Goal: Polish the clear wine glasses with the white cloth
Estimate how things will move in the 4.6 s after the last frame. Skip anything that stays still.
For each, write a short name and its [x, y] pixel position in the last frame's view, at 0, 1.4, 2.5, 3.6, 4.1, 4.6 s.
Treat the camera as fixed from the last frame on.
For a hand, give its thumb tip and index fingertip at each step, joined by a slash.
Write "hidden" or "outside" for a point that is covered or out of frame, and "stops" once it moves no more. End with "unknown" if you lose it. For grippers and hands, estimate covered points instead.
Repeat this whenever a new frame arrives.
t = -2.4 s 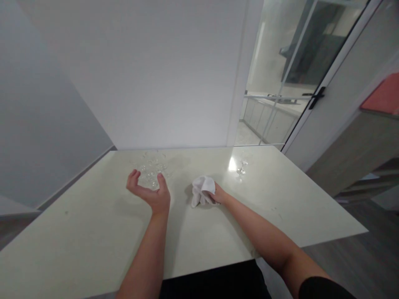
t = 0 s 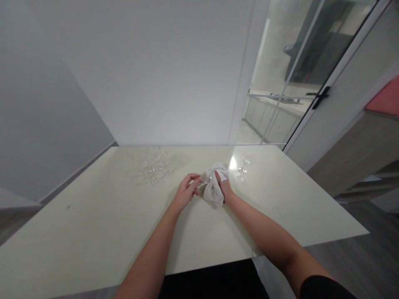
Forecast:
white cloth: [214, 186] [212, 180] [212, 187] [210, 177] [212, 191] hidden
left hand: [199, 182]/[200, 178] [191, 176]/[192, 178] [199, 181]/[193, 177] [194, 178]/[188, 182] [198, 181]/[190, 183] [189, 174]/[182, 180]
right hand: [215, 172]/[214, 172] [203, 183]/[206, 182] [206, 178]/[207, 175] [202, 190]/[207, 171] [208, 179]/[205, 179] unknown

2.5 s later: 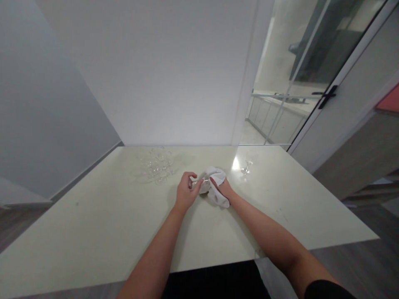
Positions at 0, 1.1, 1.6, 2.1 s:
white cloth: [215, 187] [213, 177] [214, 191] hidden
left hand: [202, 181]/[196, 177] [197, 178]/[191, 182] [201, 180]/[193, 183] [192, 174]/[185, 180]
right hand: [209, 178]/[210, 175] [205, 190]/[210, 171] [211, 179]/[208, 179] unknown

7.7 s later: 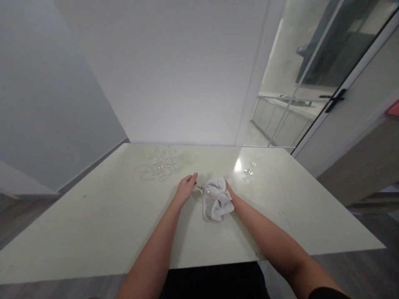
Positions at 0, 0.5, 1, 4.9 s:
clear wine glass: [212, 192] [211, 186] [212, 191] [207, 185]
left hand: [198, 174]/[196, 185] [201, 176]/[201, 178] [197, 172]/[194, 185] [206, 181]/[204, 173]

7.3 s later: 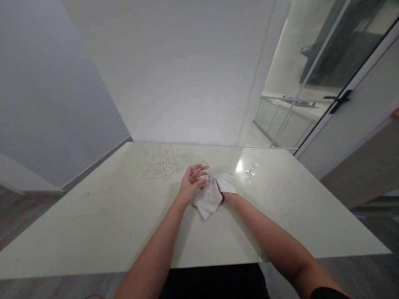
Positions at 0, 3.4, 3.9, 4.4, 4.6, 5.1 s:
clear wine glass: [205, 177] [255, 177] stops
left hand: [207, 180]/[201, 168] [267, 198]/[257, 185] [266, 199]/[259, 185] [191, 164]/[184, 153] [187, 167]/[177, 153] [185, 166]/[187, 161]

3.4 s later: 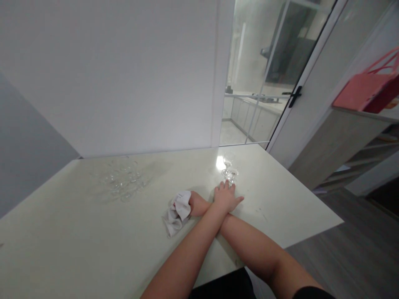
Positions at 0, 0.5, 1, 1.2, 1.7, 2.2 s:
clear wine glass: [135, 176] [135, 176] [139, 177] [140, 177] [144, 178] [170, 183]
left hand: [244, 197]/[234, 185] [243, 198]/[235, 185] [156, 176]/[145, 165] [153, 180]/[137, 167] [150, 180]/[152, 173] [173, 184]/[170, 177]

